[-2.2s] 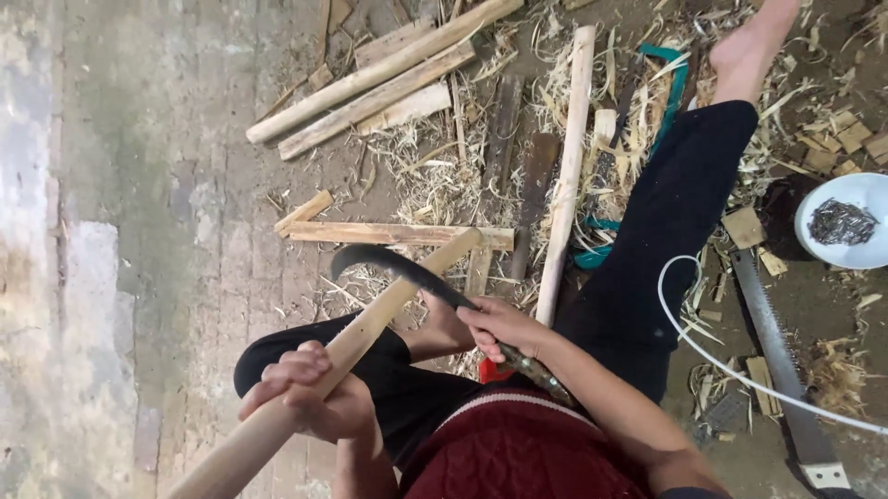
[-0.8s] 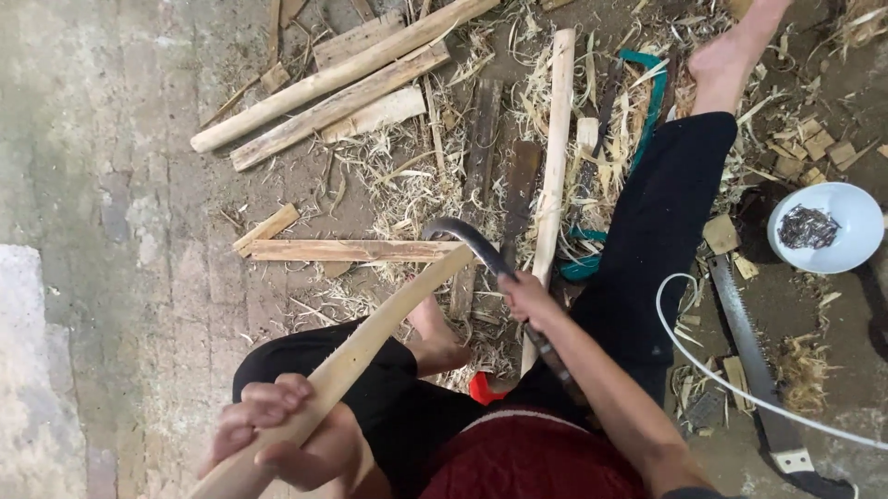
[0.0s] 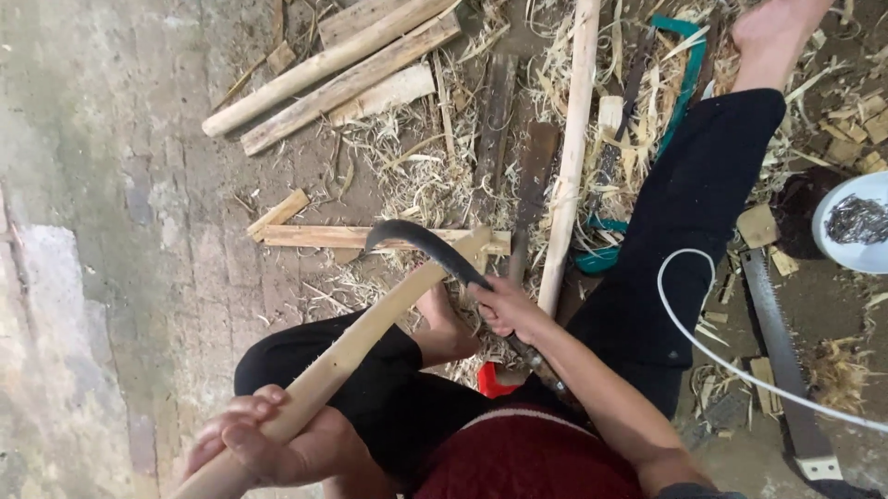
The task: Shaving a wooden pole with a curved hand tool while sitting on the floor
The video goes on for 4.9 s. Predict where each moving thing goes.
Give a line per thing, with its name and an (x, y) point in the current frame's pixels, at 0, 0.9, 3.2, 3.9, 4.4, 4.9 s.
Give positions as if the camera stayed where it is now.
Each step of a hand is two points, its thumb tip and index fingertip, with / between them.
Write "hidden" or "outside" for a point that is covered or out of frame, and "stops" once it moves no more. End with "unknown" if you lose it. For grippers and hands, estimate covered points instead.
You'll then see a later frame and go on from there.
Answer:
left hand: (218, 433)/(206, 439) (236, 421)/(219, 434) (368, 242)/(306, 210) (251, 415)/(264, 388) (258, 421)/(273, 382) (269, 444)/(274, 407)
right hand: (470, 289)/(467, 292) (450, 308)/(443, 309) (518, 291)/(532, 274) (566, 243)/(559, 266) (557, 253)/(558, 260) (519, 304)/(510, 290)

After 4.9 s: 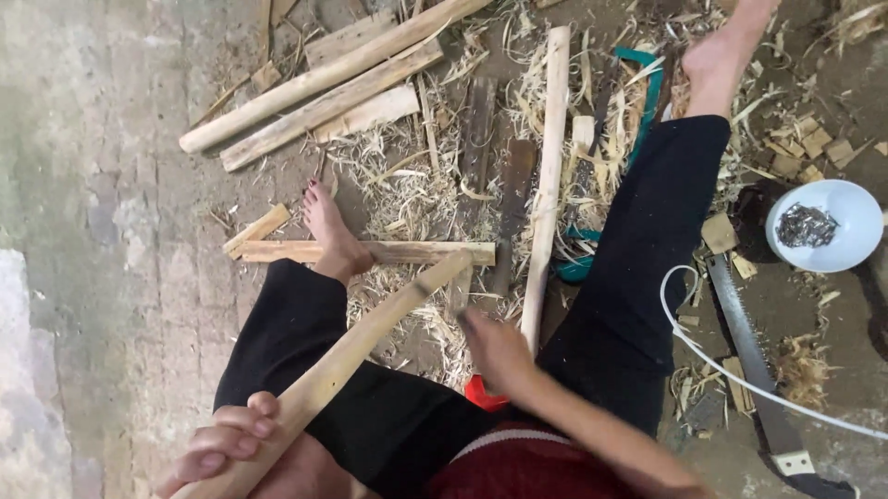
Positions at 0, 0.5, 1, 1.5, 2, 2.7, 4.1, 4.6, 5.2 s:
left hand: outside/(208, 460) (241, 478)/(213, 484) (303, 470)/outside outside outside outside/(234, 475) (263, 431)/(255, 424) (252, 451)/(249, 435) (221, 446)/(222, 439)
right hand: (470, 330)/(462, 316) (470, 334)/(470, 324) (467, 295)/(479, 293) (474, 285)/(478, 306) (463, 307)/(465, 330) (459, 314)/(457, 329) (491, 311)/(499, 327) (489, 310)/(503, 330) (478, 306)/(487, 323)

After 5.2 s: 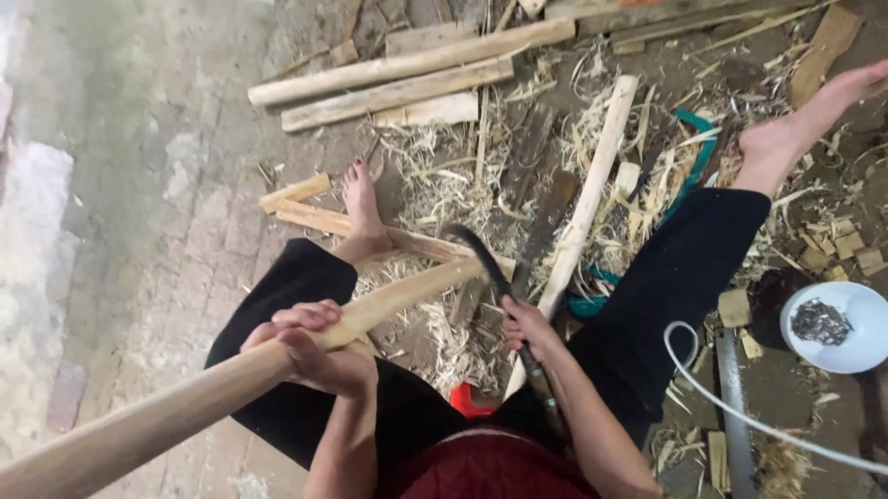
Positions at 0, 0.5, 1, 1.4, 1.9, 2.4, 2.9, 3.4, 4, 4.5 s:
left hand: (277, 329)/(273, 328) (300, 349)/(286, 339) (298, 353)/(287, 344) (308, 356)/(295, 349) (324, 345)/(310, 344) (287, 333)/(275, 345) (298, 347)/(284, 349) (290, 353)/(280, 353) (283, 352)/(272, 349) (284, 359)/(272, 351)
right hand: (504, 294)/(508, 311) (492, 296)/(487, 305) (476, 295)/(480, 312) (464, 295)/(471, 313) (480, 291)/(480, 308) (499, 300)/(500, 313) (499, 303)/(500, 312) (485, 298)/(485, 309) (499, 299)/(491, 301) (483, 301)/(479, 305)

